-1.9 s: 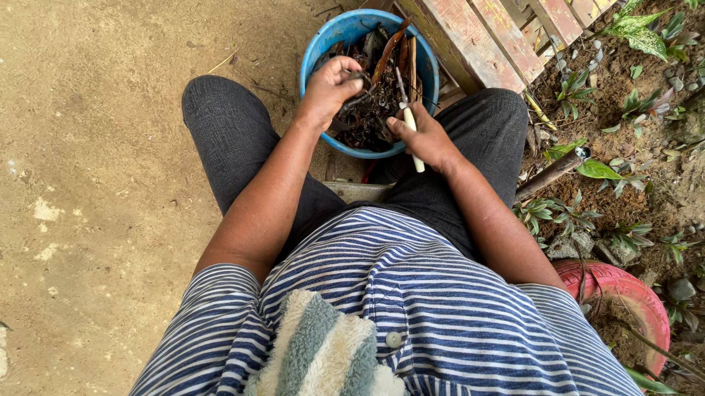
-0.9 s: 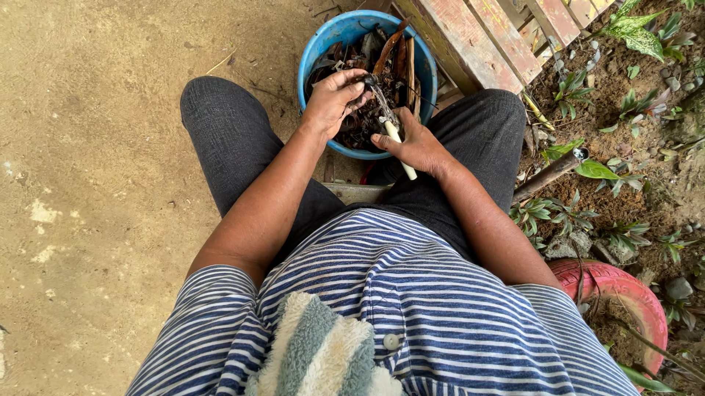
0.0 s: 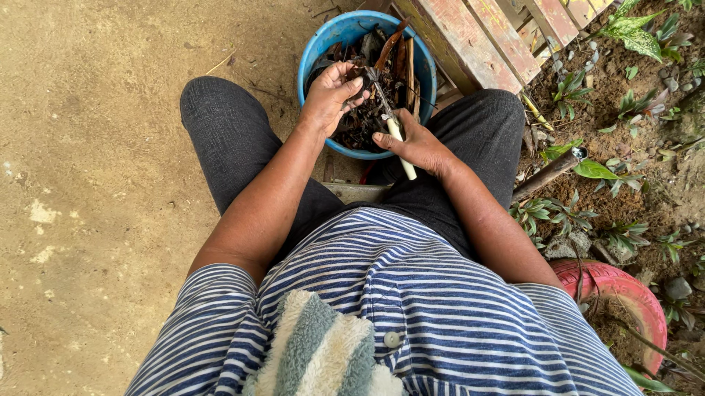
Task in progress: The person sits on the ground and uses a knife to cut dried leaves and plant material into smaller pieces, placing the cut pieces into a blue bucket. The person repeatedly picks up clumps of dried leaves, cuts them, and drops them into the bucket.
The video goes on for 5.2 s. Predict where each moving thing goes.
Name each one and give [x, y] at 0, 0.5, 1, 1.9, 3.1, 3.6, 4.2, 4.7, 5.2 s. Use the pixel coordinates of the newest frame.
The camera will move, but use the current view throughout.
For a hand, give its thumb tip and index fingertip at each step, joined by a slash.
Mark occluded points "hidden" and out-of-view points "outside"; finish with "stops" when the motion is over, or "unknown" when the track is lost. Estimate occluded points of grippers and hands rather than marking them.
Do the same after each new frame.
white-handled pruning shears: [392, 125] [395, 121] [390, 131] [391, 123] [384, 113] [378, 123] [381, 122] [385, 123] [390, 113]
small clump of dark dried leaves: [357, 81] [367, 92] [363, 93] [361, 87] [361, 81] [353, 83] [355, 82] [352, 80] hidden
left hand: [360, 80]/[359, 72] [370, 91]/[370, 86] [369, 92]/[370, 81] [365, 84]/[366, 79] [361, 81]/[362, 74] [354, 79]/[353, 74] stops
right hand: [371, 136]/[398, 109] [380, 129]/[393, 131] [372, 141]/[393, 116] [374, 132]/[387, 114] [363, 117]/[380, 103] [355, 129]/[386, 98] [358, 130]/[390, 100] [363, 131]/[384, 105] [369, 116]/[381, 101]

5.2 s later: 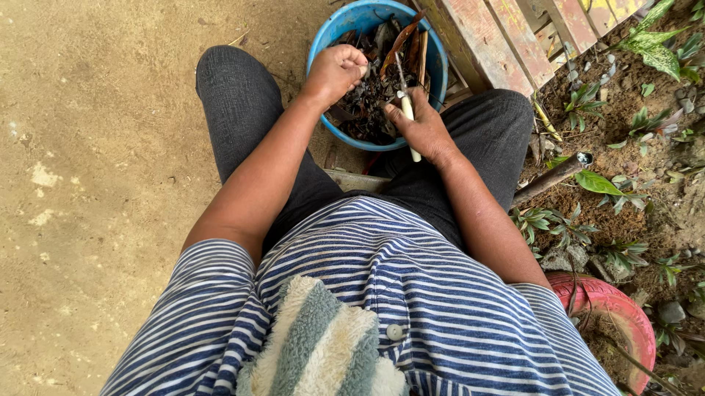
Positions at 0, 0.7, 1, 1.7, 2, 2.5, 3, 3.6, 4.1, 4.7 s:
white-handled pruning shears: [405, 106] [427, 98] [429, 93] [458, 71] [451, 72] [455, 71] [438, 71] [418, 88] [406, 90] [412, 108]
bundle of long brown dried leaves: [400, 45] [400, 45] [400, 45] [400, 45] [392, 29] [380, 38] [379, 39] [363, 24] [368, 26] [348, 1]
left hand: [365, 70]/[367, 67] [340, 88]/[342, 80] [327, 83]/[333, 53] [418, 59]/[373, 7] [408, 50]/[366, 24] [386, 31]/[366, 11] [385, 32]/[381, 27] [360, 11]/[360, 9] [370, 11]/[367, 14] outside
right hand: [384, 106]/[397, 93] [406, 99]/[420, 85] [409, 95]/[425, 83] [437, 70]/[450, 59] [430, 72]/[441, 60] [435, 69]/[450, 57] [418, 73]/[441, 48] [397, 90]/[419, 69] [389, 92]/[411, 73] [395, 119]/[396, 107]

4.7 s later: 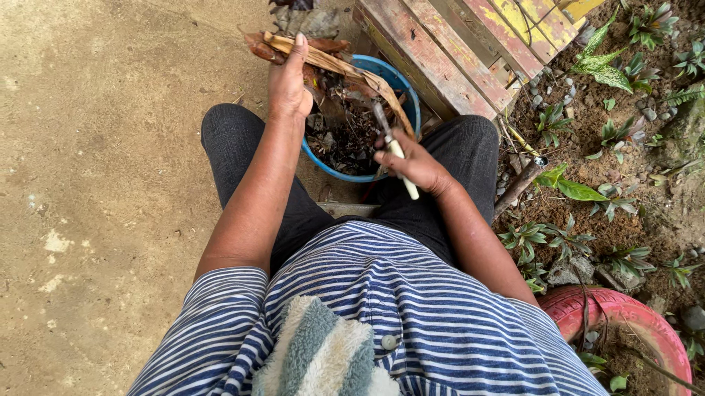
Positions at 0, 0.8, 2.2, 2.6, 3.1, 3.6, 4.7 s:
white-handled pruning shears: [393, 146] [398, 139] [376, 162] [385, 123] [398, 124] [385, 124] [376, 116]
bundle of long brown dried leaves: [325, 63] [327, 79] [325, 102] [363, 110] [373, 114] [367, 109] [360, 107]
left hand: [300, 44]/[306, 43] [302, 60]/[309, 61] [293, 76]/[294, 71] [361, 115]/[364, 101] [377, 124]/[377, 103] [375, 107]/[389, 105] [366, 100]/[361, 86]
right hand: [378, 158]/[379, 147] [383, 128]/[380, 140] [361, 169]/[359, 171] [368, 126]/[382, 84] [381, 126]/[383, 106] [366, 128]/[382, 109] [356, 126]/[360, 99]

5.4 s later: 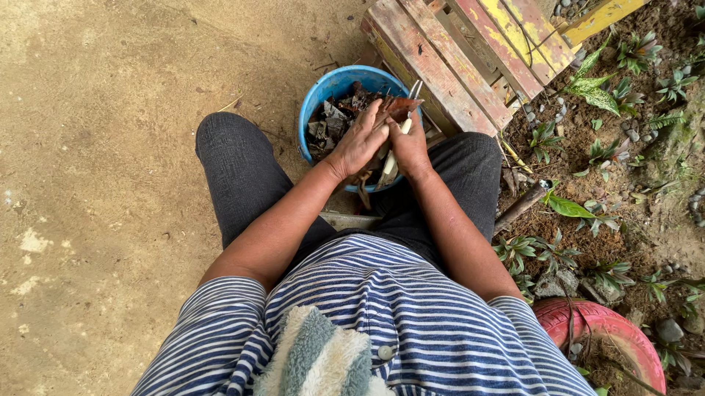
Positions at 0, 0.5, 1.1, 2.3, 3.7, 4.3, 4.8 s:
white-handled pruning shears: [404, 130] [401, 127] [407, 149] [402, 151] [402, 144] [434, 128] [418, 143]
bundle of long brown dried leaves: [384, 123] [376, 129] [355, 121] [362, 135] stops
left hand: [383, 129]/[377, 97] [381, 124]/[378, 103] [362, 113]/[362, 99] [371, 129]/[372, 121] [378, 126]/[375, 113] [376, 123]/[369, 109] [378, 129]/[375, 114]
right hand: [388, 121]/[398, 103] [386, 115]/[394, 100] [389, 151]/[405, 138] [382, 149]/[403, 132] [398, 148]/[406, 136] [423, 131]/[434, 126] [403, 142]/[416, 135]

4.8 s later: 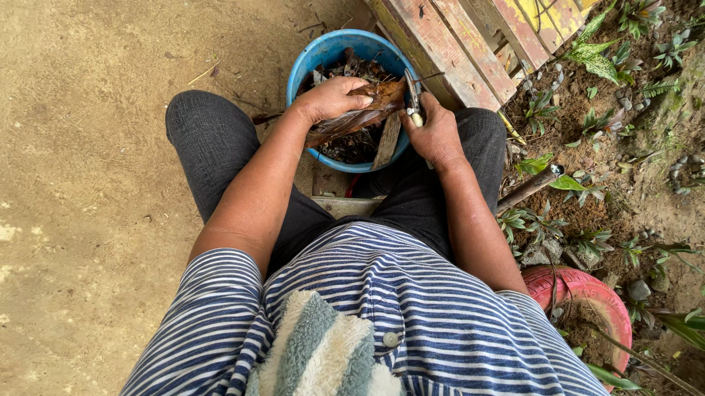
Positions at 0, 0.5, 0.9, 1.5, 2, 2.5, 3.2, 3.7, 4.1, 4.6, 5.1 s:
white-handled pruning shears: [416, 116] [422, 109] [353, 134] [400, 99] [386, 104] [405, 96] [439, 87] [505, 84] [356, 127] [376, 114] [384, 115]
bundle of long brown dried leaves: [358, 109] [351, 54] [344, 57] [372, 68] [363, 74] [351, 77] [359, 80] [319, 46] [321, 31] [362, 65] [370, 77]
left hand: [373, 100]/[369, 84] [351, 24]/[359, 7] outside [363, 65]/[363, 55] [372, 109]/[369, 76] [362, 105]/[357, 75] [362, 110]/[362, 78] [339, 62]/[331, 37] [346, 45]/[330, 21] [368, 90]/[357, 71] [359, 106]/[368, 86]
right hand: [401, 115]/[415, 107] [408, 92]/[408, 103] [373, 98]/[337, 118] [383, 89]/[394, 68] [368, 99]/[373, 75] [386, 86]/[394, 75] [441, 88]/[446, 71] [501, 66]/[541, 58] [357, 106]/[340, 118] [366, 99]/[358, 97] [366, 104]/[360, 97]

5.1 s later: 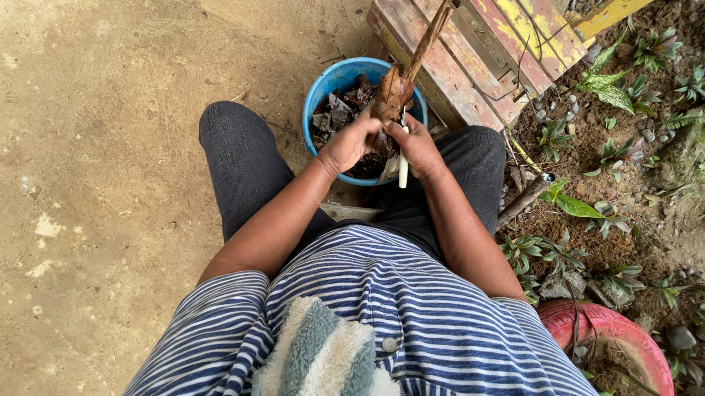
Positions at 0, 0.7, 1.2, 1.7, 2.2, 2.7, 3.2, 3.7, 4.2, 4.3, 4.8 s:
white-handled pruning shears: [404, 134] [406, 141] [407, 148] [396, 144] [392, 156] [394, 149] [393, 151] [396, 144] [392, 154] stops
bundle of long brown dried leaves: [391, 99] [366, 105] [369, 130] [356, 133] [355, 141] [354, 137] [352, 123] [357, 131] [353, 126] [357, 134] [357, 139]
left hand: [380, 125]/[389, 108] [360, 104]/[360, 102] [369, 128]/[368, 116] [358, 128]/[358, 113] [359, 135]/[363, 125] [358, 132]/[360, 121] [355, 119]/[359, 112] [358, 129]/[360, 115] [356, 120]/[357, 110] [362, 129]/[362, 117] [366, 133]/[366, 124]
right hand: [387, 124]/[381, 117] [386, 133]/[406, 117] [387, 138]/[384, 142] [378, 138]/[380, 149] [370, 155]/[381, 139] [376, 147]/[378, 141] [379, 146]/[374, 146] [382, 145]/[383, 147] [373, 154]/[378, 146] [373, 153]/[381, 139] [379, 152]/[381, 147]

